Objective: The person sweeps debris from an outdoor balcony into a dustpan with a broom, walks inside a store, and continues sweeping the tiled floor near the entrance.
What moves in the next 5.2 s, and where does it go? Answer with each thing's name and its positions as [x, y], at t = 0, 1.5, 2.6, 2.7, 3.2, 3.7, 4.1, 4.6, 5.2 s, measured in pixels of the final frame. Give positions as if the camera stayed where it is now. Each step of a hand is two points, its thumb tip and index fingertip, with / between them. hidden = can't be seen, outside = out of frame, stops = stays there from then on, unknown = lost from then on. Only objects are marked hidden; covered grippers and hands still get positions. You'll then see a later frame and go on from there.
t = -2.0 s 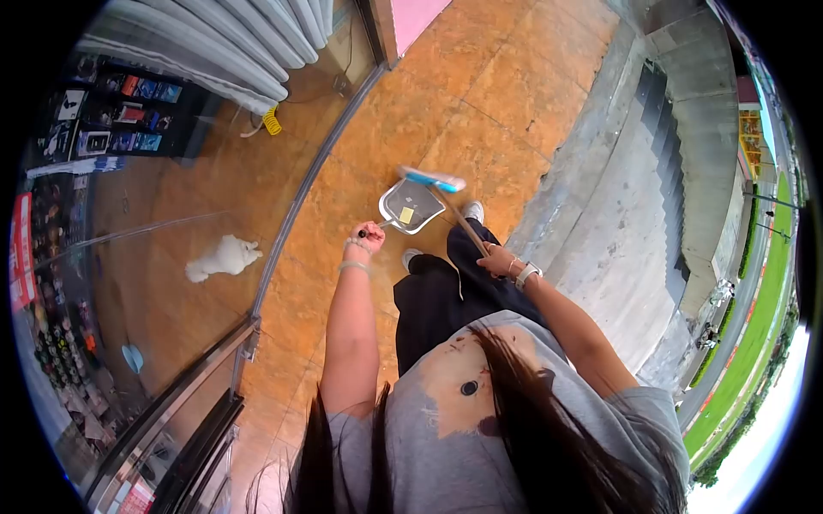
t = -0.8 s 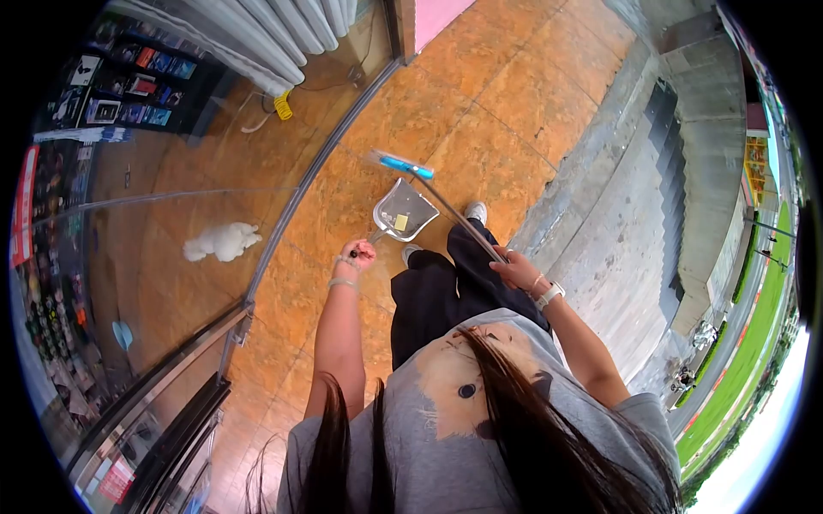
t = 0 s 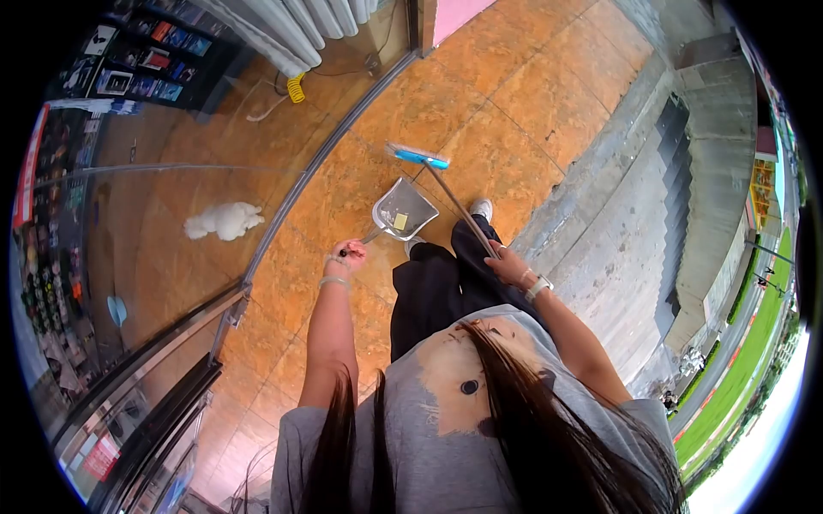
blue-headed broom: [422, 158] [404, 213] [311, 390] [310, 389] [350, 407] [286, 430] [241, 437] [216, 445] [216, 429]
gray long-handled dustpan: [404, 209] [346, 307] [383, 395] [377, 395] [359, 399] [321, 422] [288, 447] [257, 447] [251, 438]
left hand: [354, 235]/[347, 240] [380, 340]/[381, 348] [403, 395]/[409, 400] [400, 399]/[405, 403] [388, 402]/[391, 405] [355, 432]/[351, 428] [314, 450]/[311, 449] [278, 452]/[279, 454] [269, 446]/[271, 449]
right hand: [487, 258]/[488, 240] [480, 218]/[483, 213] [335, 361]/[323, 351] [333, 359]/[323, 352] [321, 380]/[319, 374] [266, 404]/[264, 394] [236, 417]/[231, 408] [209, 423]/[206, 418] [213, 414]/[213, 410]

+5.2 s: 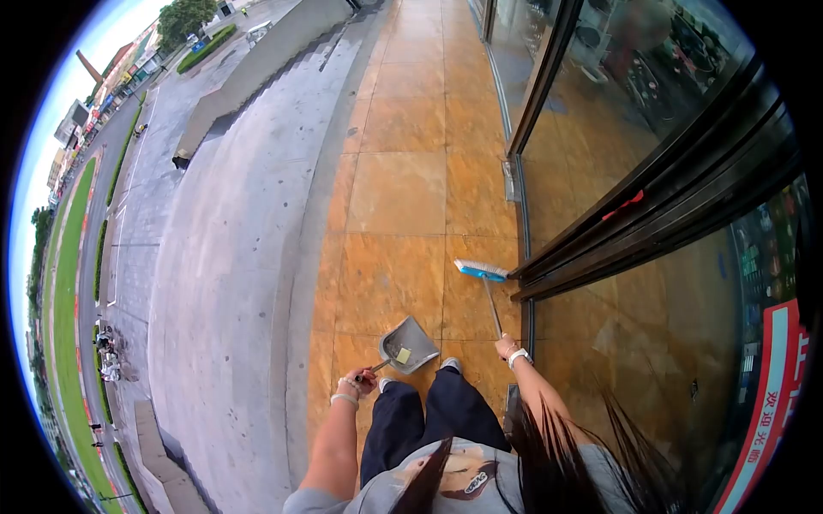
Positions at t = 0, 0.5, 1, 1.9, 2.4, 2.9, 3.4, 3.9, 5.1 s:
blue-headed broom: [482, 272] [398, 327] [392, 328] [364, 347] [387, 344] [325, 355] [349, 359] [373, 396] outside
gray long-handled dustpan: [408, 347] [399, 351] [379, 360] [366, 370] [343, 368] [343, 369] [312, 386] [288, 478] outside
left hand: [369, 363]/[363, 367] [369, 359]/[363, 363] [356, 379]/[350, 382] [346, 384]/[340, 388] [326, 375]/[321, 377] [314, 368]/[308, 370] [306, 427]/[309, 427] [339, 512]/[339, 510] outside
right hand: [497, 339]/[499, 334] [447, 392]/[448, 386] [450, 407]/[456, 398] [434, 420]/[441, 407] [430, 401]/[434, 394] [414, 416]/[413, 409] [405, 397]/[409, 393] [373, 391]/[373, 388] outside

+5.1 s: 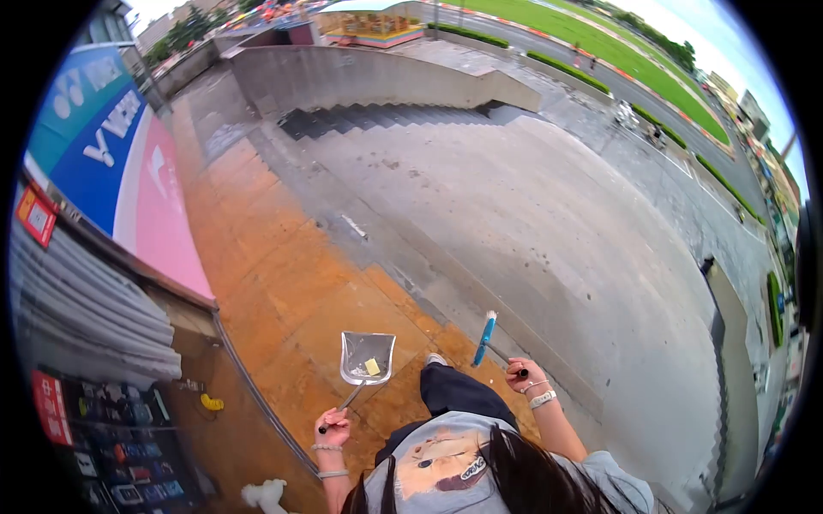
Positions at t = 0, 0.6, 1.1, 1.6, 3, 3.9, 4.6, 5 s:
blue-headed broom: [485, 339] [332, 234] [270, 188] [248, 158] [219, 108] [212, 99] stops
gray long-handled dustpan: [366, 357] [261, 287] [213, 231] [198, 186] [192, 123] [187, 105] [190, 92] [200, 76]
left hand: [332, 407]/[334, 408] [259, 330]/[261, 329] [207, 263]/[209, 262] [187, 210]/[190, 208] [177, 135]/[181, 134] [177, 113]/[179, 112] [184, 98]/[185, 98] [194, 84]/[195, 84]
right hand: [513, 357]/[521, 361] [373, 221]/[378, 219] [300, 180]/[303, 177] [263, 150]/[266, 147] [223, 107]/[223, 105] [216, 96]/[217, 95] [215, 93]/[216, 92] [211, 86]/[211, 86]

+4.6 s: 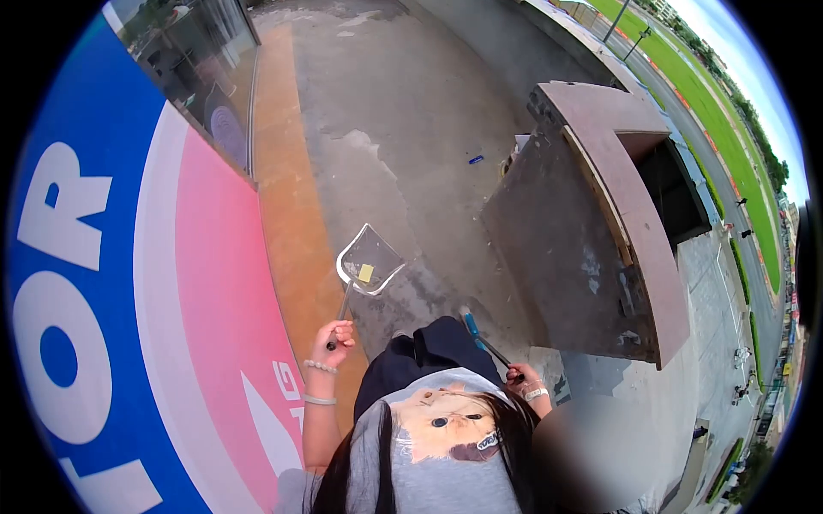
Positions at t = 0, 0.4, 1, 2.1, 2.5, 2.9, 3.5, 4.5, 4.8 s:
blue-headed broom: [473, 330] [475, 306] [477, 276] [463, 234] [464, 263] [491, 310] [495, 428] outside outside
gray long-handled dustpan: [370, 261] [408, 120] [512, 62] [554, 80] [525, 75] [486, 153] [568, 392] outside outside
left hand: [345, 315]/[350, 316] [380, 174]/[384, 174] [475, 96]/[476, 95] [475, 115]/[480, 110] [472, 97]/[473, 97] [478, 132]/[475, 128] [551, 351]/[551, 346] outside outside
right hand: [511, 362]/[517, 366] [494, 294]/[497, 296] [454, 309]/[452, 311] [430, 268]/[429, 269] [442, 280]/[439, 285] [447, 337]/[443, 334] [436, 425]/[432, 423] outside outside

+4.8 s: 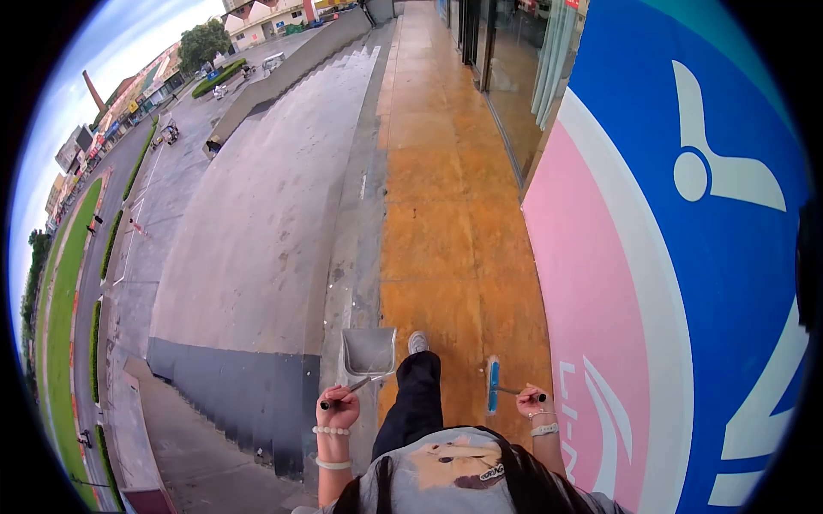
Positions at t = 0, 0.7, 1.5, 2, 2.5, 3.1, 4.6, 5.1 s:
blue-headed broom: [494, 387] [462, 195] [424, 98] [417, 65] [426, 50] [430, 35] [440, 22] [449, 22]
gray long-handled dustpan: [369, 352] [374, 166] [357, 88] [370, 75] [390, 57] [403, 31] [434, 19] [447, 21]
glass door with red sign: [480, 39] [480, 39] [480, 39] [480, 39] [480, 39] [480, 39] [480, 39] [516, 20]
left hand: [336, 384]/[329, 392] [343, 175]/[337, 177] [342, 91]/[340, 90] [348, 72]/[347, 71] [365, 52]/[362, 53] [395, 29]/[394, 28] [435, 22]/[433, 21] [447, 22]/[445, 22]
right hand: [530, 383]/[538, 388] [502, 207]/[497, 213] [445, 92]/[448, 90] [430, 66]/[432, 66] [430, 50]/[432, 51] [433, 36]/[434, 36] outside outside

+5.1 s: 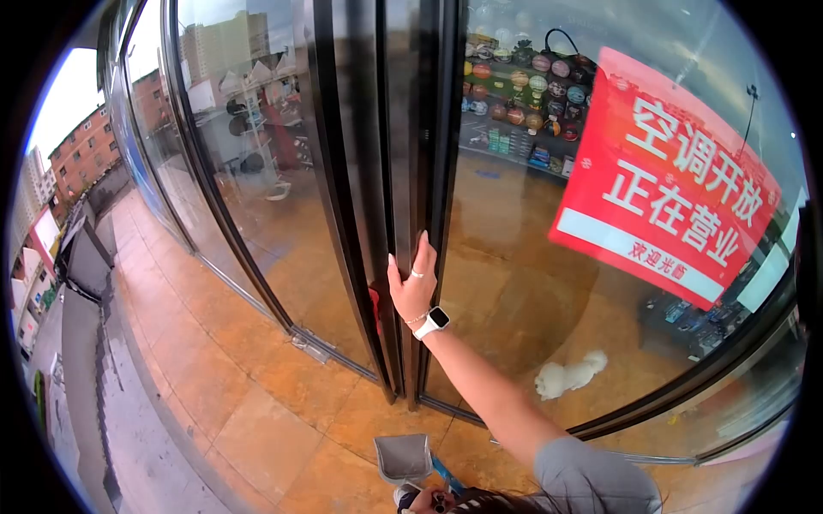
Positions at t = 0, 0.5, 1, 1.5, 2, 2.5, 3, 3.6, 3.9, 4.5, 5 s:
blue-headed broom: [445, 473] [440, 434] [441, 411] [478, 377] [484, 275] [446, 243] [462, 211] [504, 171] [525, 179] [563, 206] [589, 204]
gray long-handled dustpan: [404, 457] [414, 412] [414, 396] [444, 358] [457, 268] [425, 229] [436, 192] [501, 158] [536, 165] [574, 175] [565, 167]
glass door with red sign: [592, 263] [597, 273] [599, 277] [625, 280] [624, 274] [615, 257] [593, 257] [557, 261] [557, 261] [557, 261] hidden
left hand: [444, 483]/[439, 488] [447, 451]/[438, 454] [460, 424]/[454, 427] [477, 348]/[473, 352] [461, 279]/[458, 282] [436, 233]/[436, 233] [453, 194]/[451, 191] [493, 170]/[492, 170] [520, 175]/[520, 175] [550, 168]/[553, 170] [562, 170]/[561, 169]
right hand: [395, 255]/[426, 229] [428, 225]/[457, 206] [478, 194]/[502, 182] [535, 184]/[555, 175] [551, 187]/[574, 182] [563, 195]/[581, 192] [565, 193]/[580, 204] [500, 181]/[489, 186] [520, 188]/[518, 184] [574, 212]/[571, 211] [596, 212]/[594, 210]

